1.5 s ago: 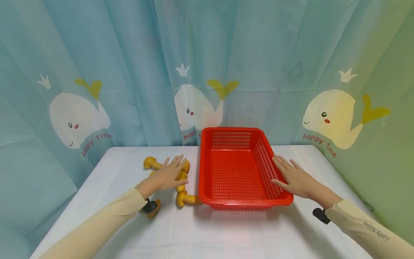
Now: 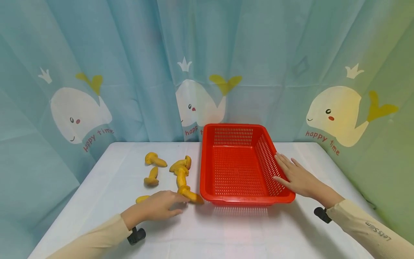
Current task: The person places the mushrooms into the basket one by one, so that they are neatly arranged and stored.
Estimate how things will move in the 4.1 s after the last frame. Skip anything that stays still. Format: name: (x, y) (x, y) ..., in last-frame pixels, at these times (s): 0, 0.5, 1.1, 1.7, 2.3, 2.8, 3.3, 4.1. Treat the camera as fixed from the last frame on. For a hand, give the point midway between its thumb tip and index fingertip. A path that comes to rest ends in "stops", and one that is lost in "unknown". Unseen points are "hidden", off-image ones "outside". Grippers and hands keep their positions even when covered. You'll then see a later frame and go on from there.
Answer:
yellow toy mushroom: (190, 195) (183, 198) (180, 197) (177, 196) (178, 195) (178, 193) (176, 173) (188, 150)
left hand: (185, 208) (175, 203) (175, 196) (177, 194) (179, 194) (179, 190) (175, 171) (185, 148)

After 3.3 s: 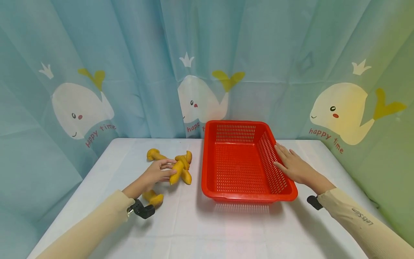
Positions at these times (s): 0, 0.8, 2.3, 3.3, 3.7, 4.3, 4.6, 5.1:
yellow toy mushroom: (178, 170) (189, 147) (244, 127) (249, 139) (250, 142) (251, 144) stops
left hand: (176, 167) (187, 145) (242, 127) (248, 139) (249, 143) (249, 147) (250, 148) (247, 146)

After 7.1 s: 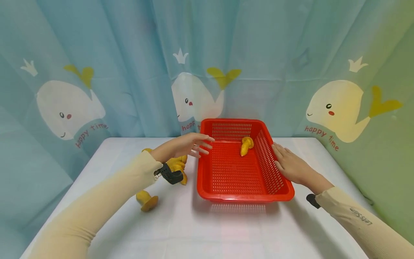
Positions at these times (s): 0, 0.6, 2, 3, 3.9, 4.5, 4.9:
yellow toy mushroom: (182, 175) (182, 175) (182, 175) (182, 172) (182, 170) (178, 162) (178, 147)
left hand: (210, 140) (180, 157) (171, 169) (176, 168) (176, 167) (174, 158) (172, 142)

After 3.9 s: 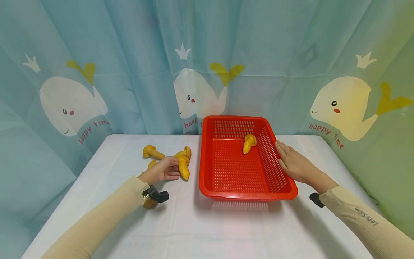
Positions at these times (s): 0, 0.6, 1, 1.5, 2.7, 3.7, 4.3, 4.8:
yellow toy mushroom: (184, 168) (180, 159) (180, 144) (194, 128) (240, 130) (254, 147) (252, 154) (253, 157)
left hand: (178, 164) (176, 155) (174, 139) (193, 127) (239, 129) (252, 147) (251, 154) (252, 157)

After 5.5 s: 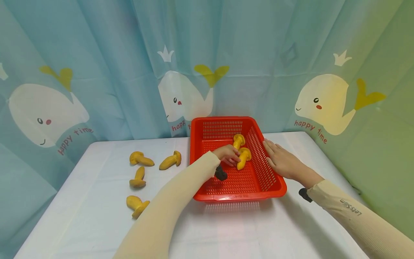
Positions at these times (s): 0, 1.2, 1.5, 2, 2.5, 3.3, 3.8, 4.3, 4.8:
yellow toy mushroom: (137, 206) (137, 206) (137, 206) (137, 206) (137, 206) (137, 206) (137, 206) (140, 207) (150, 194)
left hand: (242, 158) (237, 147) (231, 146) (210, 144) (176, 156) (136, 190) (136, 192) (135, 205) (148, 195)

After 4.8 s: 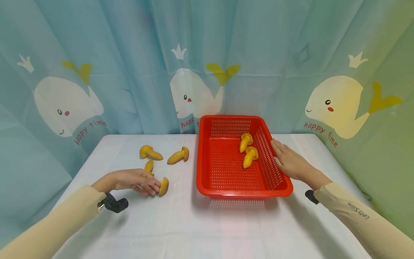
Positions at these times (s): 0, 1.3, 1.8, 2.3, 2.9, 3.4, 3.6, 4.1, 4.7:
yellow toy mushroom: (159, 186) (157, 188) (161, 191) (169, 191) (176, 183) (178, 162) (179, 153) (191, 136) (221, 135)
left hand: (156, 187) (158, 186) (162, 191) (170, 190) (175, 180) (175, 158) (175, 151) (188, 134) (219, 133)

